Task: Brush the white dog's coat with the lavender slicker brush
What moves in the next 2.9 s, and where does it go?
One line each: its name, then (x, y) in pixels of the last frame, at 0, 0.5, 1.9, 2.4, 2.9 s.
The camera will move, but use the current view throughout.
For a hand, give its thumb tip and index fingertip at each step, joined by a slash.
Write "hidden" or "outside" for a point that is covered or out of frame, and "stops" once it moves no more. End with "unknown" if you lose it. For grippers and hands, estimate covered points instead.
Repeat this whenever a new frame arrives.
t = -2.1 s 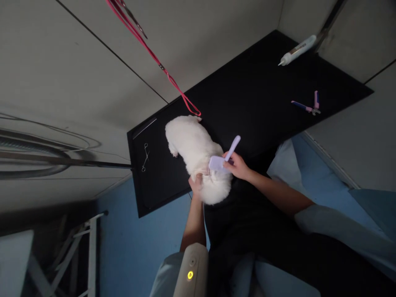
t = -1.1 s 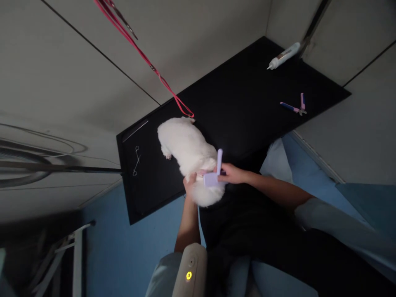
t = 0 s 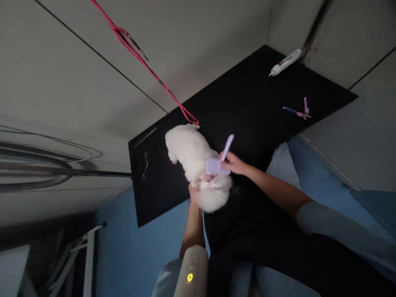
lavender slicker brush: (220, 163) (216, 160) (215, 167) (221, 173) (226, 173)
right hand: (216, 164)/(218, 159) (212, 163)/(212, 158) (214, 164)/(215, 160) (221, 166)/(223, 162) (224, 170)/(225, 166)

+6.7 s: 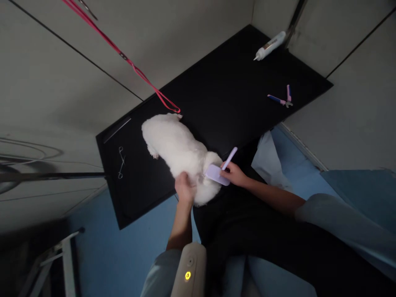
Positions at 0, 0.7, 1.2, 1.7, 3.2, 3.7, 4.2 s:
lavender slicker brush: (221, 171) (220, 167) (208, 161) (215, 140) (205, 167) (206, 159) (203, 155)
left hand: (196, 177)/(191, 175) (200, 166)/(200, 167) (184, 174)/(189, 177) (186, 175)/(189, 173) (191, 174)/(189, 174) stops
right hand: (225, 164)/(227, 161) (223, 161)/(226, 158) (206, 161)/(206, 156) (208, 153)/(210, 148) (205, 160)/(206, 156) (205, 158)/(204, 153) (202, 159)/(201, 154)

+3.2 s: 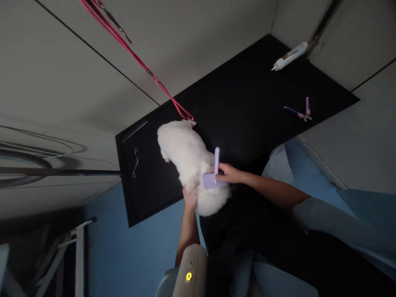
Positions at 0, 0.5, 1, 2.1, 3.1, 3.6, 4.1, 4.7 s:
lavender slicker brush: (215, 176) (216, 168) (214, 164) (215, 152) (211, 166) (213, 151) (208, 160) (211, 153)
right hand: (215, 170)/(216, 165) (215, 167)/(215, 162) (212, 168)/(211, 163) (212, 159)/(212, 155) (210, 162)/(210, 157) (209, 161)/(209, 156) (204, 165)/(205, 162) (207, 161)/(207, 156)

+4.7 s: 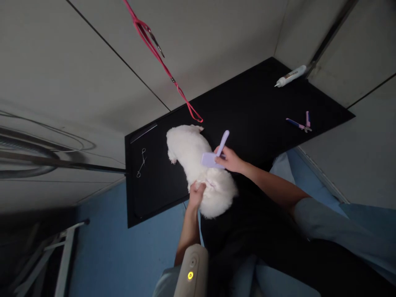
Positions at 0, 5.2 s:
lavender slicker brush: (217, 156) (222, 168)
right hand: (213, 163)/(212, 159) (220, 168)/(222, 165)

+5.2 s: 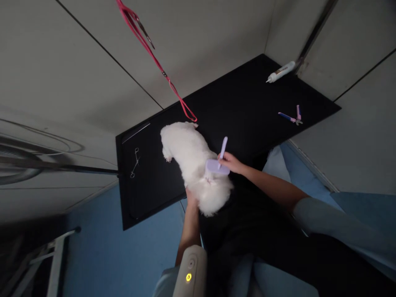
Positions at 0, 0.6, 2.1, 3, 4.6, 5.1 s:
lavender slicker brush: (219, 163) (226, 156) (235, 159) (241, 158) (224, 166) (221, 178)
right hand: (217, 163)/(219, 161) (224, 154)/(227, 154) (232, 157)/(234, 157) (234, 164)/(236, 163) (223, 167)/(223, 164) (220, 174)/(221, 171)

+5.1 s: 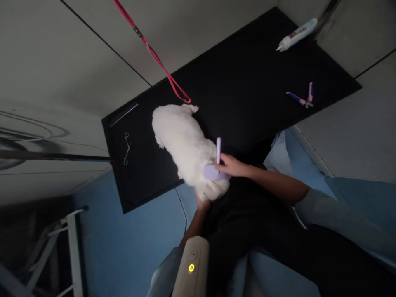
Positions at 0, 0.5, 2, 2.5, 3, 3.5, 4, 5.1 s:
lavender slicker brush: (217, 167) (217, 167) (233, 165) (226, 174) (227, 163) (226, 150) (226, 137) (217, 140)
right hand: (216, 163)/(217, 160) (215, 164)/(215, 159) (231, 166)/(233, 164) (227, 169)/(230, 165) (227, 155)/(230, 154) (222, 146)/(224, 143) (219, 146)/(222, 143) (212, 150)/(212, 146)

